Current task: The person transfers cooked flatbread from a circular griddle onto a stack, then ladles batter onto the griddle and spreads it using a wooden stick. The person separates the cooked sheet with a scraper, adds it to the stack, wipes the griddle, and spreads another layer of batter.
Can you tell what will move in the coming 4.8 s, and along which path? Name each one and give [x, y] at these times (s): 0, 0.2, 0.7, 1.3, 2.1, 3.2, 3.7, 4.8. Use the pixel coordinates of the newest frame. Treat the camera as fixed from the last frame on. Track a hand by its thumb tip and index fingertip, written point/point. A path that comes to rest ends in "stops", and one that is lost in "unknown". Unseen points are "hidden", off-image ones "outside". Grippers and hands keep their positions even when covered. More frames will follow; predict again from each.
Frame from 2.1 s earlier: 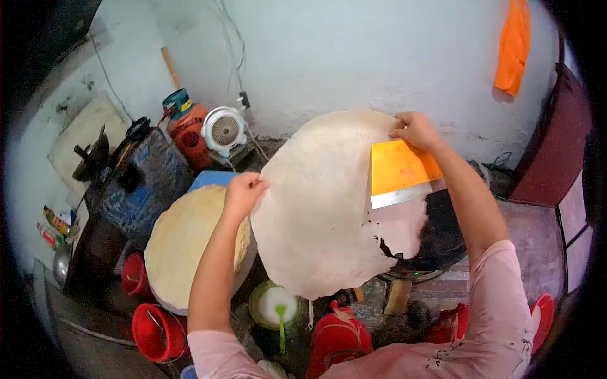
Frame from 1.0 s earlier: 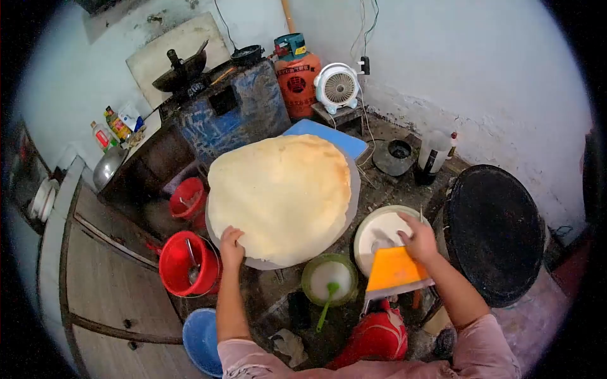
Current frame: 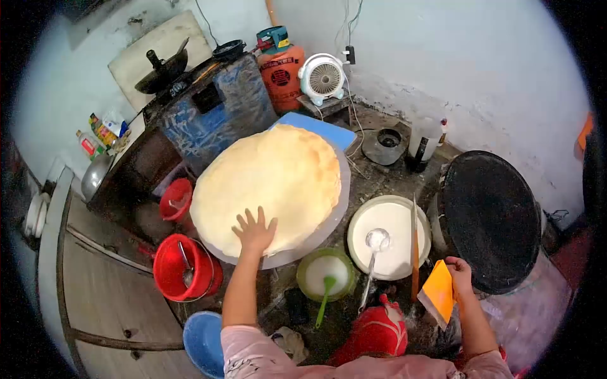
orange scraper with metal blade: [437, 293] [437, 295] [438, 297] [416, 238] [276, 217] stops
off-white cloth: [290, 343] [290, 343] [290, 343] [290, 343] [290, 343] [296, 346] [292, 342] outside
left hand: [276, 221]/[259, 208] [288, 218]/[270, 204] [280, 225]/[265, 208] [378, 289]/[370, 254] [312, 275]/[301, 263] [286, 341]/[286, 343] [283, 334]/[287, 333] outside
right hand: [446, 268]/[448, 259] [446, 269]/[448, 260] [447, 273]/[448, 267] [434, 250]/[424, 243] [424, 324]/[424, 323] [424, 332]/[424, 332] [440, 332]/[436, 331] outside/[437, 356]

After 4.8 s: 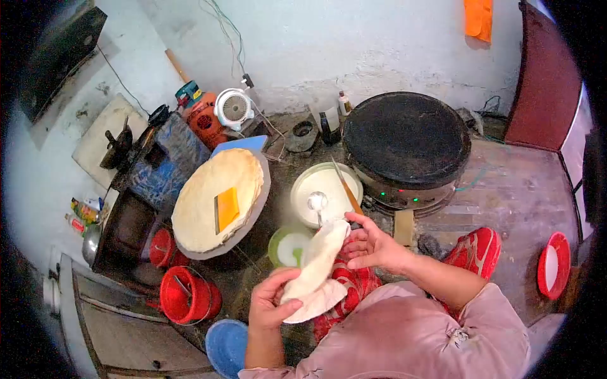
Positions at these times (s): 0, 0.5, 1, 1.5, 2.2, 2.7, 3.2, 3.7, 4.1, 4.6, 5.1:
off-white cloth: [317, 273] [330, 309] [407, 297] [459, 288] [479, 313] [342, 335] [461, 306] [303, 349] [290, 336] [312, 327] [304, 336]
long wooden spreading stick: [347, 189] [347, 189] [347, 189] [347, 189] [347, 189] [347, 189] [347, 189] [347, 189] [347, 189] [347, 193] [323, 210]
left hand: [301, 306]/[296, 272] [308, 325]/[318, 312] [365, 350]/[372, 302] [391, 356]/[417, 311] [394, 351]/[418, 307] [385, 356]/[417, 305] [375, 341]/[414, 300] [258, 304]/[299, 302] [234, 303]/[255, 298] [295, 298]/[283, 295] [308, 273]/[302, 273]
right hand: [353, 265]/[347, 222] [356, 298]/[357, 301] [383, 353]/[364, 351] [368, 331]/[356, 327] [368, 335]/[357, 331] [372, 325]/[363, 322] [367, 315]/[359, 313] [339, 325]/[330, 322] [344, 234]/[339, 233] [359, 226]/[370, 213] [345, 206]/[347, 203]

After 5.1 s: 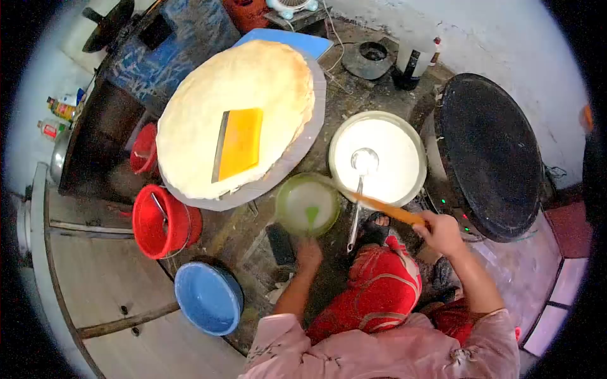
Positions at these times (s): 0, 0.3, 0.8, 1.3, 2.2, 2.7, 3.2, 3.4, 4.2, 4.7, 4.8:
long wooden spreading stick: [384, 208] [352, 210] [343, 210] [345, 199] [382, 208] [453, 195] [477, 197] [482, 198] [485, 206] [478, 204] [477, 202]
green plastic spoon: [311, 226] [313, 222] [301, 216] [301, 214] [308, 218] [339, 213] stops
long-handled metal ladle: [359, 193] [359, 193] [359, 193] [359, 193] [359, 193] [363, 181] [362, 161] [375, 185] [361, 175] [374, 155] [387, 173]
left hand: [317, 249]/[308, 244] [313, 246]/[312, 244] [305, 236]/[303, 239] [299, 235]/[297, 240] [323, 234]/[316, 233] [362, 192]/[367, 196] [358, 184]/[352, 187] [357, 199]/[350, 199] [354, 187]/[346, 189] [364, 173]/[356, 174] [375, 192]/[369, 189]
right hand: [418, 227]/[420, 220] [383, 222]/[388, 217] [380, 223]/[380, 213] [395, 219]/[385, 211] [429, 237]/[420, 225] [476, 266]/[477, 251] [488, 272]/[490, 256] [492, 271]/[498, 255] [491, 275]/[496, 257] [488, 277]/[491, 263] [487, 277]/[490, 262]

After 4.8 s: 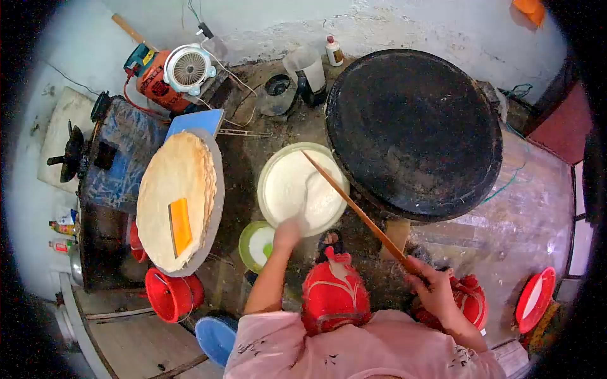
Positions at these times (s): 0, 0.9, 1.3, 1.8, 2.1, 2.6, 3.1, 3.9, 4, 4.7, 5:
long wooden spreading stick: [358, 211] [363, 219] [356, 219] [362, 216] [366, 207] [364, 214] [364, 199] [375, 191] [386, 195] [414, 150] [403, 135]
long-handled metal ladle: [305, 201] [285, 217] [306, 211] [303, 221] [298, 219] [286, 225] [289, 228] [291, 217] [291, 220] [309, 118] [344, 120]
left hand: [296, 223]/[293, 222] [280, 244]/[280, 245] [295, 233]/[292, 235] [295, 237]/[304, 241] [282, 241]/[279, 241] [285, 245]/[282, 248] [275, 247]/[288, 251] [281, 235]/[293, 234] [281, 237]/[293, 237] [306, 144]/[314, 146] [350, 139]/[354, 138]
right hand: [411, 279]/[412, 261] [410, 283]/[412, 265] [406, 282]/[406, 263] [408, 281]/[409, 262] [410, 279]/[413, 259] [408, 278]/[409, 257] [414, 271]/[411, 254] [432, 275]/[433, 259] [439, 275]/[442, 259] [460, 213]/[459, 189] [447, 186]/[443, 165]

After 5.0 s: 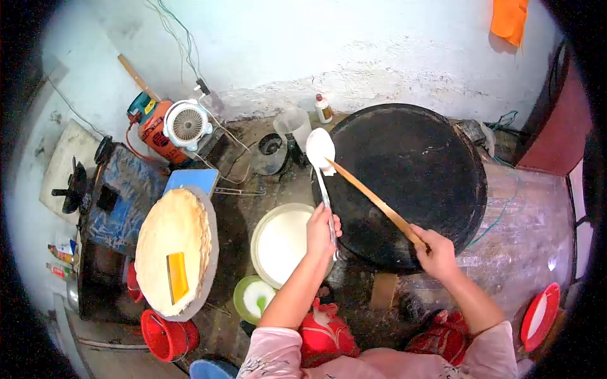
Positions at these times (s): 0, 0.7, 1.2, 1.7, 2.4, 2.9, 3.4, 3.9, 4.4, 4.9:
long wooden spreading stick: [377, 202] [377, 202] [363, 205] [353, 170] [373, 162] [378, 158] [390, 152] hidden hidden hidden
long-handled metal ladle: [323, 189] [327, 194] [317, 151] [293, 210] [285, 264] stops
left hand: [329, 208]/[332, 207] [333, 219]/[334, 211] [312, 165]/[328, 157] [284, 235]/[300, 226] [281, 283]/[292, 276] [280, 283]/[289, 277] [279, 283]/[289, 278] [279, 283]/[289, 279] [281, 283]/[279, 284] [282, 281]/[279, 286]
right hand: [420, 245]/[416, 226] [411, 235]/[406, 219] [407, 234]/[394, 218] [393, 209]/[385, 187] [396, 196]/[393, 180] [404, 191]/[399, 176] [404, 188]/[403, 173] [412, 172]/[414, 159] [425, 192]/[428, 172] [430, 191]/[437, 173]

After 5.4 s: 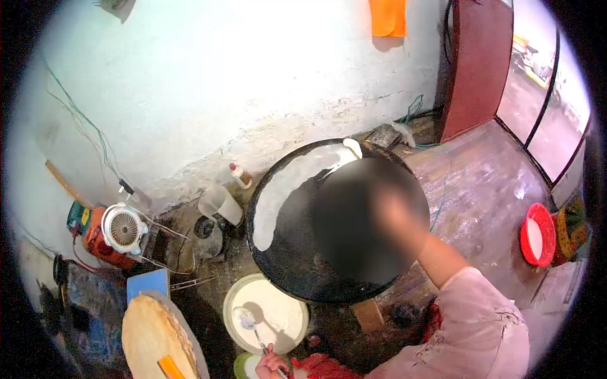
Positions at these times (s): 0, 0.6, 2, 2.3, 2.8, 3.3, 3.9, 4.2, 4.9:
long wooden spreading stick: hidden [379, 171] [376, 186] [336, 206] [323, 236] [313, 242] [321, 290] [317, 275] [269, 282]
long-handled metal ladle: [258, 339] [247, 345] [264, 352] [263, 355] [261, 357] [258, 362] [256, 372] [251, 375] [245, 376]
left hand: [265, 353]/[264, 359] [257, 370]/[259, 378] [271, 371]/[281, 362] [268, 373]/[279, 364] [267, 375]/[279, 366] [266, 378]/[277, 370] outside outside outside
right hand: [383, 207]/[385, 193] [399, 187]/[393, 183] [396, 213]/[393, 206] [358, 221]/[355, 216] [354, 247]/[350, 241] [349, 254]/[344, 248] [365, 306]/[361, 298] [354, 328]/[352, 307] [291, 323]/[286, 300]

